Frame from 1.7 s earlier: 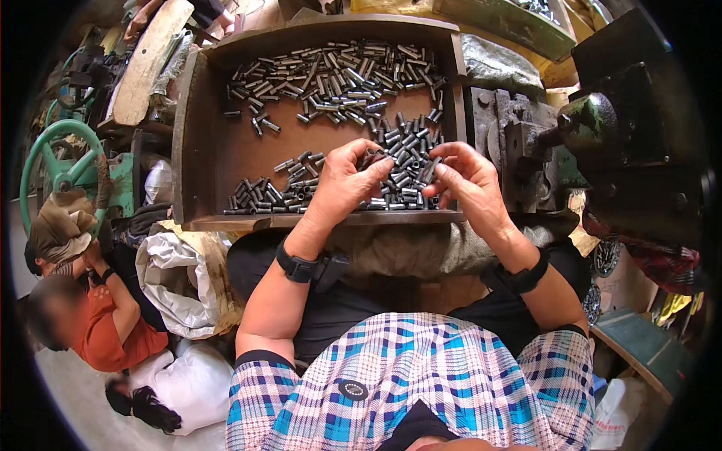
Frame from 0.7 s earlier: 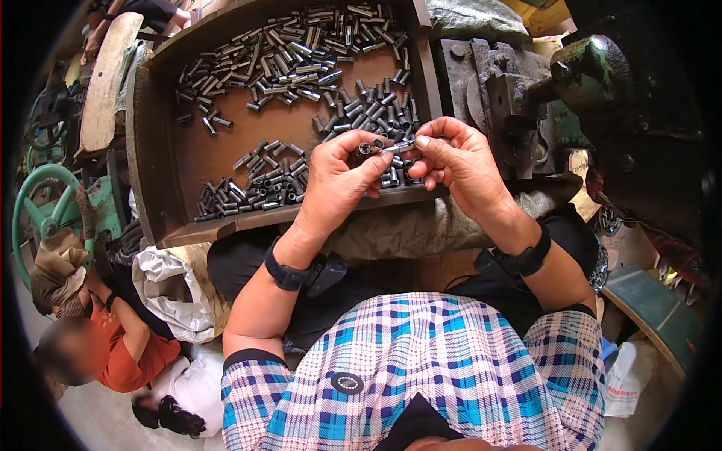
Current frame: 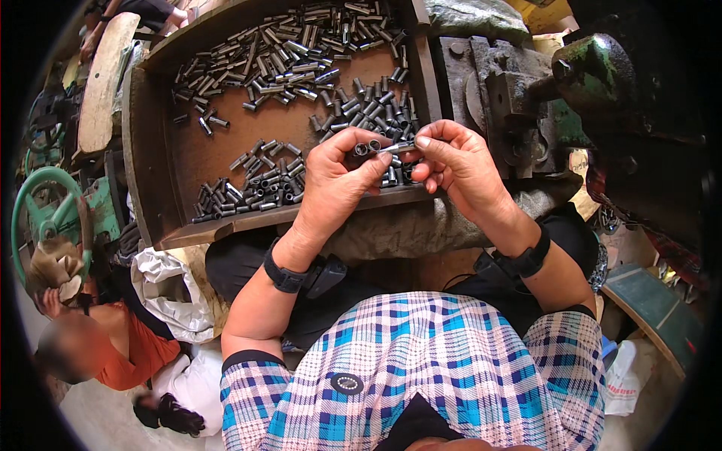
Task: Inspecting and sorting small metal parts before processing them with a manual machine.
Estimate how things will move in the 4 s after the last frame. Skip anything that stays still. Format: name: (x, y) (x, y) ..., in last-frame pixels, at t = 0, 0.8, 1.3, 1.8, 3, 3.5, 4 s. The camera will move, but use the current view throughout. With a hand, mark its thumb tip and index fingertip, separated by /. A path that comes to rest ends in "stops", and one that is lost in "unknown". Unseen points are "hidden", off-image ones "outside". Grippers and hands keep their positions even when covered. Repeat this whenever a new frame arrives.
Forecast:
small steel tube: (399, 148) (404, 167) (405, 163) (408, 160) (469, 85) (482, 99) (483, 95)
pair of small steel tubes: (367, 149) (374, 170) (369, 156) (372, 150) (443, 77) (455, 86) (464, 82)
green press handwheel with red plaid cloth: (660, 246) hidden hidden hidden (689, 225) (699, 219) hidden
left hand: (390, 158)/(387, 148) (400, 181)/(392, 168) (394, 167)/(394, 159) (395, 160)/(394, 156) (461, 84)/(457, 83) (471, 98)/(470, 97) (483, 94)/(478, 91)
right hand: (424, 138)/(420, 139) (420, 157)/(421, 160) (423, 153)/(421, 153) (418, 156)/(418, 156) (686, 239)/(696, 229) unknown

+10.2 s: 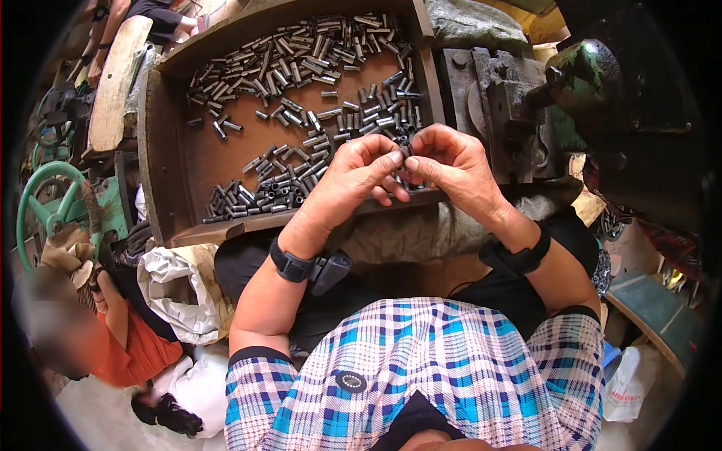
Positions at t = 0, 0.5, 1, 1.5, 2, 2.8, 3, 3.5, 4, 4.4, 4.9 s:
small steel tube: (397, 171) (344, 193) (363, 189) (370, 189) (374, 184) (379, 180) (379, 171) hidden hidden hidden hidden
small steel tube: (407, 156) (407, 184) (416, 184) (431, 182) (433, 182) (431, 174) (407, 179) (425, 171) (411, 165) (399, 165) (393, 159)
left hand: (400, 158)/(403, 162) (336, 179)/(356, 193) (346, 172)/(368, 189) (352, 173)/(376, 187) (359, 167)/(381, 180) (363, 164)/(383, 177) (366, 158)/(383, 166) (380, 166)/(383, 166) (376, 165)/(383, 158) (379, 162)/(387, 157) (383, 166)/(389, 159)
right hand: (411, 163)/(412, 155) (418, 185)/(398, 174) (407, 190)/(408, 188) (409, 190)/(412, 188) (407, 192)/(409, 189) (414, 177)/(407, 182) (415, 173)/(405, 175) (424, 173)/(418, 162) (418, 162)/(412, 159) (419, 164)/(414, 155) (421, 165)/(410, 150)

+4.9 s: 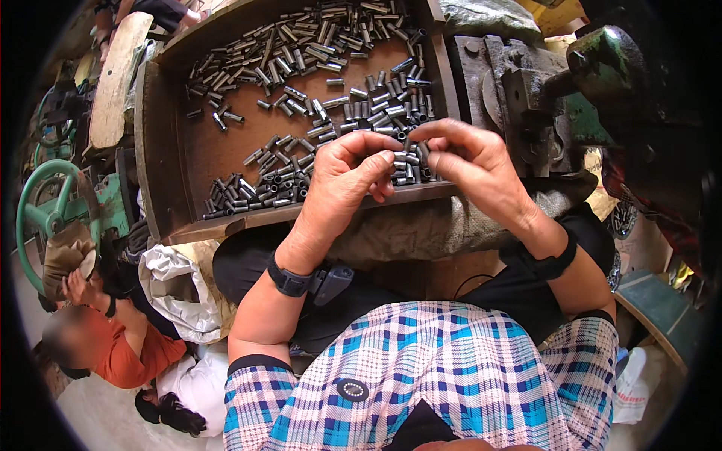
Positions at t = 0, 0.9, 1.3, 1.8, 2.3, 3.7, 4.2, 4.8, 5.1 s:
small steel tube: hidden hidden hidden hidden hidden (362, 218) (373, 268) (404, 315) hidden
small steel tube: (404, 149) (413, 154) (419, 186) hidden hidden (402, 232) (415, 268) (437, 306) (449, 324)
left hand: (393, 156)/(399, 149) (396, 152)/(402, 148) (412, 198)/(408, 181) (349, 154)/(357, 134) (315, 141)/(311, 133) (372, 227)/(381, 217) (388, 275)/(396, 261) (423, 317)/(427, 299) (447, 332)/(449, 318)
right hand: (434, 155)/(422, 139) (439, 143)/(437, 144) (433, 182)/(436, 181) (379, 137)/(386, 137) (355, 103)/(356, 94) (426, 225)/(424, 222) (442, 257)/(437, 261) (465, 296)/(462, 300) (474, 326)/(478, 329)

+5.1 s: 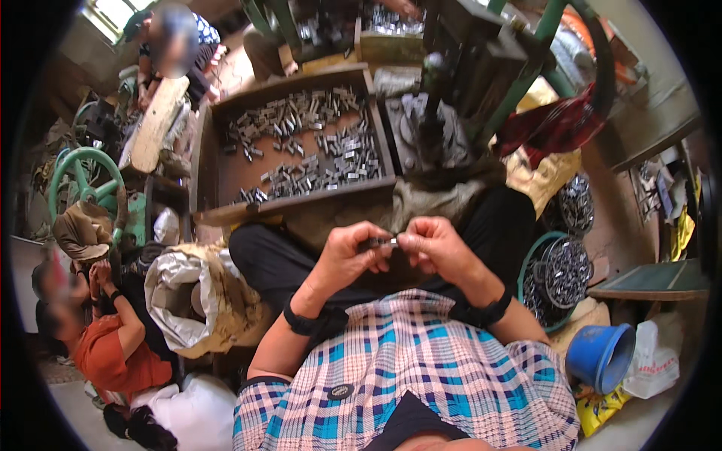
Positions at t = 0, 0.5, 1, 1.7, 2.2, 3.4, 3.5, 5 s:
small steel tube: (387, 241) (425, 237) (439, 226) (445, 241) (443, 238) (436, 241) (436, 242) (441, 232)
left hand: (387, 249)/(387, 241) (415, 235)/(418, 231) (433, 222)/(432, 222) (441, 236)/(442, 234) (437, 234)/(437, 233) (429, 238)/(432, 236) (428, 238)/(432, 236) (429, 229)/(433, 227)
right hand: (402, 236)/(411, 248) (434, 234)/(437, 241) (447, 225)/(449, 232) (454, 243)/(454, 247) (451, 238)/(449, 242) (443, 239)/(442, 247) (443, 239)/(442, 247) (437, 245)/(434, 239)

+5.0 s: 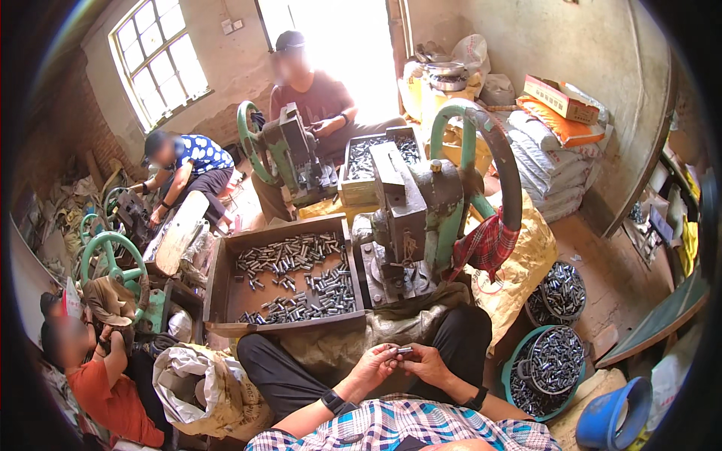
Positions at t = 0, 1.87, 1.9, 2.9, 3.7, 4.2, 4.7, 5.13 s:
small steel tube: (404, 351) (399, 354) (399, 354) (324, 363) (285, 396) (277, 392) stops
left hand: (392, 349)/(397, 347) (388, 353)/(394, 351) (388, 353)/(394, 351) (317, 361)/(320, 359) (277, 397)/(278, 395) (270, 395)/(270, 393) stops
right hand: (400, 362)/(399, 357) (399, 365)/(400, 360) (399, 366)/(400, 361) (386, 377)/(390, 374) (387, 374)/(391, 373) (384, 374)/(388, 373) (375, 386)/(380, 383) (370, 389)/(375, 387)

